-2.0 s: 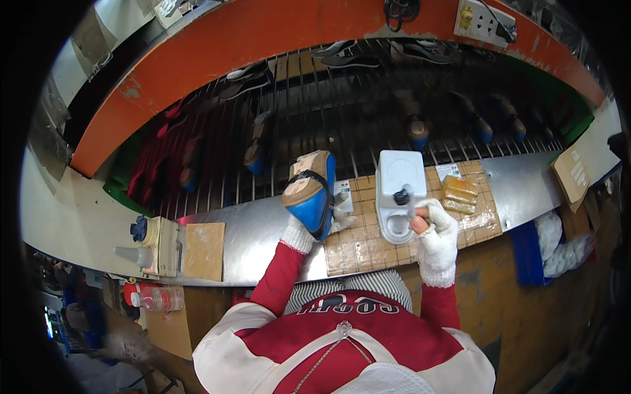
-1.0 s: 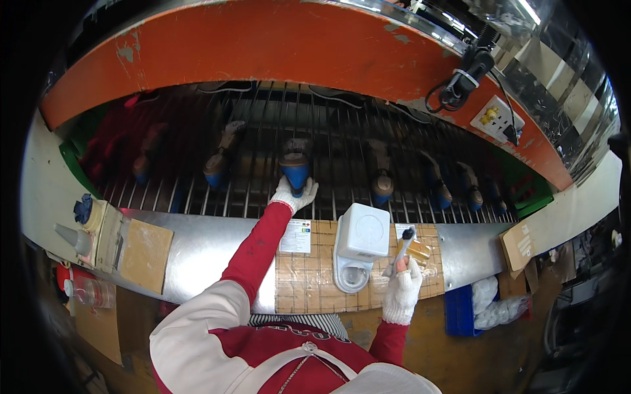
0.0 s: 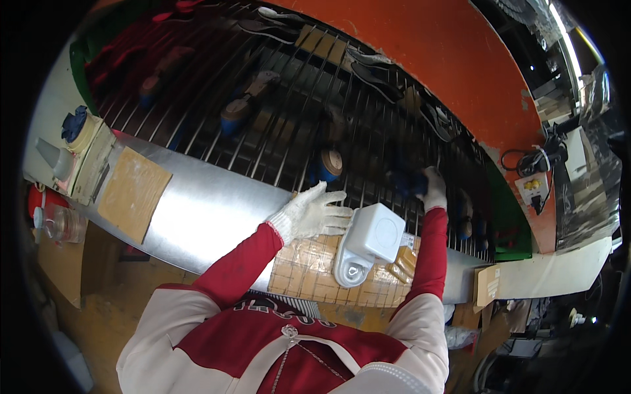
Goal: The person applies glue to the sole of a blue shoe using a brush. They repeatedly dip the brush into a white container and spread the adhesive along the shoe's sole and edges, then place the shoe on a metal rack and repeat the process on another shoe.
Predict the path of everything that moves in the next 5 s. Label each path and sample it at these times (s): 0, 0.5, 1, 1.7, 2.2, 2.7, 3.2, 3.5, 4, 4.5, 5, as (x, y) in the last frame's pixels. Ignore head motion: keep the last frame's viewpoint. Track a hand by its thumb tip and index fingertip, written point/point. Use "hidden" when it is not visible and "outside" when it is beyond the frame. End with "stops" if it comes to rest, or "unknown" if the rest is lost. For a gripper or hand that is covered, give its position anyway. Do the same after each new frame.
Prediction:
sandal on blue shoe last: (406, 175) (343, 224) (260, 261) (241, 246) (310, 251) (328, 285) (331, 284) (334, 280) (335, 269) (333, 264) (322, 254)
white glue brush with black bristles: (421, 238) (429, 224) (371, 282) (362, 278) (361, 284) (362, 238) (372, 244) (368, 251) (354, 268) (361, 263) (343, 283)
left hand: (324, 180)/(346, 197) (310, 242)/(334, 212) (227, 272)/(255, 233) (223, 224)/(261, 215) (288, 221)/(294, 185) (315, 275)/(320, 283) (318, 274)/(329, 285) (320, 262)/(331, 274) (324, 252)/(333, 260) (321, 239)/(328, 246) (320, 238)/(319, 230)
right hand: (424, 170)/(422, 172) (392, 262)/(402, 242) (377, 295)/(380, 295) (372, 287)/(370, 287) (370, 296)/(381, 293) (365, 261)/(375, 253) (382, 262)/(394, 251) (379, 266)/(390, 254) (365, 281)/(377, 271) (365, 286)/(370, 277) (350, 301)/(353, 293)

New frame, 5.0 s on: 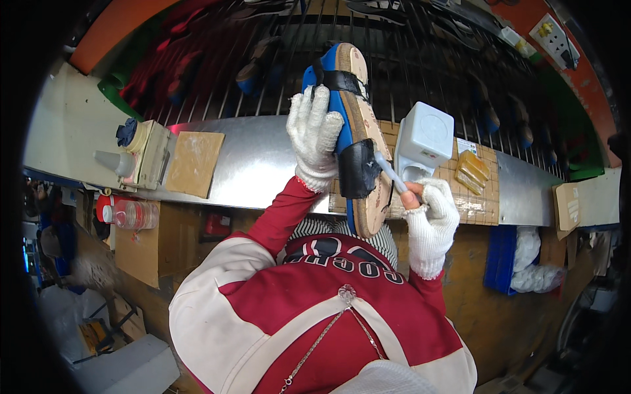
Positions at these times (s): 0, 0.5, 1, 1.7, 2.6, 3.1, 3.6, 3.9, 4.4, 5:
sandal on blue shoe last: (353, 136) (349, 131) (356, 127) (358, 124) (346, 115) (352, 163) (354, 170) (331, 166) (341, 170) (369, 168)
white glue brush with black bristles: (391, 174) (393, 153) (400, 191) (401, 165) (357, 120) (356, 118) (426, 167) (429, 185) (428, 192) (401, 147)
left hand: (358, 134)/(339, 110) (352, 124)/(334, 103) (348, 108)/(332, 84) (346, 107)/(334, 79) (374, 164)/(363, 115) (360, 224)/(375, 169) (326, 168)/(360, 150) (291, 130)/(343, 133) (305, 129)/(346, 132) (365, 157)/(367, 149)
right hand: (403, 194)/(406, 186) (406, 172)/(413, 160) (407, 203)/(414, 191) (412, 181)/(419, 168) (382, 125)/(380, 105) (374, 122)/(371, 108) (437, 181)/(439, 177) (440, 202)/(445, 198) (439, 199)/(438, 203) (415, 166)/(422, 160)

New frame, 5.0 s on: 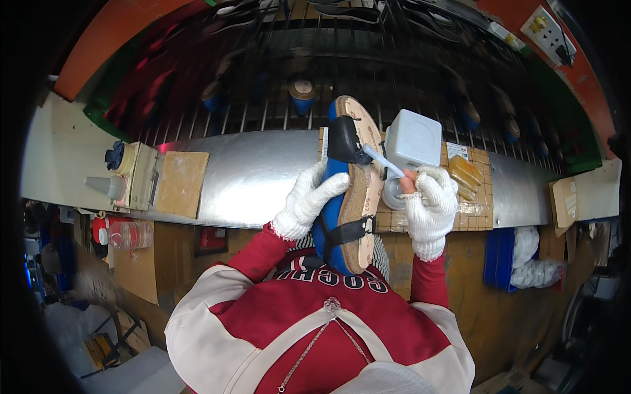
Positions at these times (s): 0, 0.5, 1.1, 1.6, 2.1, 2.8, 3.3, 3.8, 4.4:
sandal on blue shoe last: (351, 185) (344, 184) (346, 180) (342, 181) (337, 177) (333, 163) (334, 169) (330, 189) (316, 183)
white glue brush with black bristles: (384, 162) (377, 123) (391, 140) (378, 152) (376, 161) (370, 186) (385, 181) (376, 162) (373, 212)
left hand: (345, 176)/(350, 163) (344, 182)/(345, 164) (334, 153)/(350, 155) (335, 158)/(343, 151) (332, 157)/(340, 150) (334, 142)/(333, 135) (331, 143)/(334, 139) (314, 156)/(318, 140) (309, 158)/(296, 140)
right hand: (399, 181)/(407, 174) (395, 145)/(402, 134) (404, 162)/(409, 155) (394, 170)/(401, 162) (394, 177)/(400, 167) (394, 197)/(397, 189) (401, 189)/(406, 180) (388, 186)/(390, 181) (392, 223)/(396, 215)

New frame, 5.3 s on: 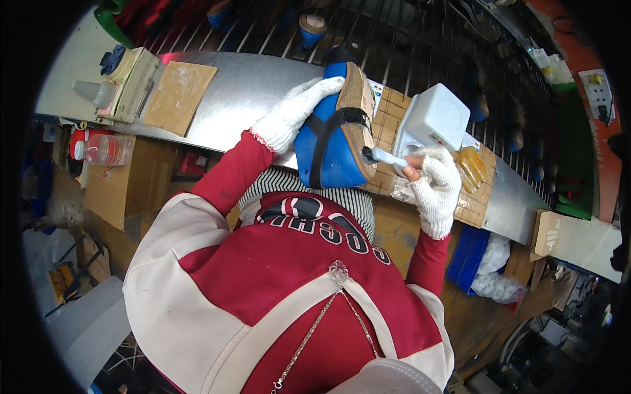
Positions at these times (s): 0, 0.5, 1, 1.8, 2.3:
sandal on blue shoe last: (338, 126) (330, 144) (317, 177) (344, 120) (346, 65)
white glue brush with black bristles: (389, 159) (373, 138) (338, 143) (429, 87) (458, 144)
left hand: (340, 81)/(342, 87) (362, 153)/(376, 125) (340, 138)/(373, 144) (327, 83)/(363, 97) (353, 56)/(371, 70)
right hand: (401, 172)/(407, 159) (389, 147)/(392, 129) (361, 147)/(363, 130) (436, 118)/(445, 116) (455, 167)/(458, 164)

